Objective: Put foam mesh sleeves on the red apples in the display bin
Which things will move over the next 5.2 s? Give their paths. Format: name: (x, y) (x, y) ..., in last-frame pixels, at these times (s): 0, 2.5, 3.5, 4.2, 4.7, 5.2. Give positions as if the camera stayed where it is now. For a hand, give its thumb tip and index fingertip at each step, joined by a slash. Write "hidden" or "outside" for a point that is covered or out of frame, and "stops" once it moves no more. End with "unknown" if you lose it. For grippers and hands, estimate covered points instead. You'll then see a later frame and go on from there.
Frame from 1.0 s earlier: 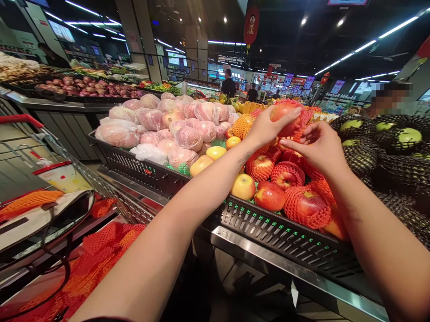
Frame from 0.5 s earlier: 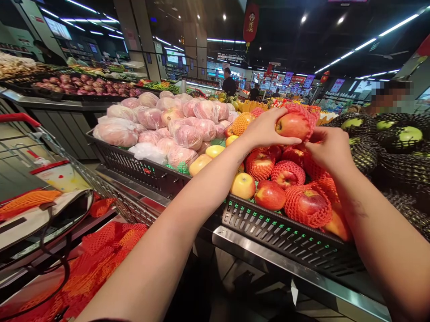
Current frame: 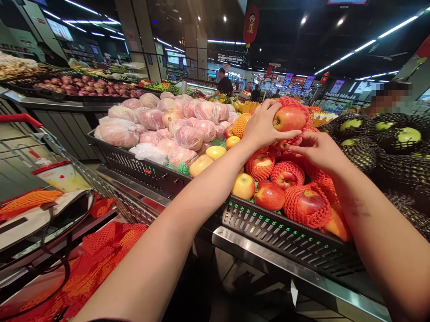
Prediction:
red apple: (290, 120) (310, 127) (299, 115) (289, 117) (299, 129) (307, 127)
red foam mesh sleeve: (300, 112) (310, 118) (300, 109) (296, 112) (300, 125) (309, 122)
left hand: (299, 134)/(289, 111) (292, 133)/(285, 137) (301, 115)/(290, 112) (303, 111)/(290, 114) (315, 121)/(308, 124) (301, 133)/(304, 112)
right hand: (284, 148)/(294, 150) (293, 135)/(323, 123) (294, 127)/(305, 118) (308, 128)/(310, 136) (280, 150)/(304, 106) (299, 123)/(307, 123)

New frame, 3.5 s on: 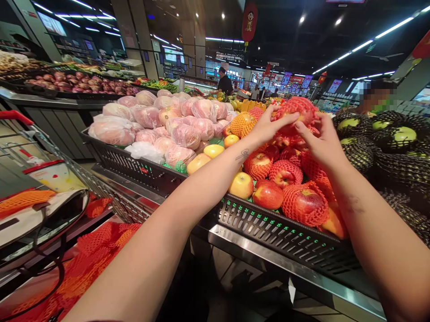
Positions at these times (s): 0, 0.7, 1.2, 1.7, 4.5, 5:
red apple: (298, 114) (288, 116) (297, 128) (306, 125) hidden hidden
red foam mesh sleeve: (299, 107) (295, 110) (299, 123) (308, 121) hidden hidden
left hand: (299, 114)/(288, 111) (301, 109)/(289, 113) (314, 119)/(307, 123) (299, 132)/(303, 110) (123, 270)/(91, 283) unknown
right hand: (293, 126)/(303, 117) (307, 127)/(309, 135) (279, 149)/(302, 105) (297, 121)/(306, 122) (282, 141)/(286, 137) (282, 141)/(286, 138)

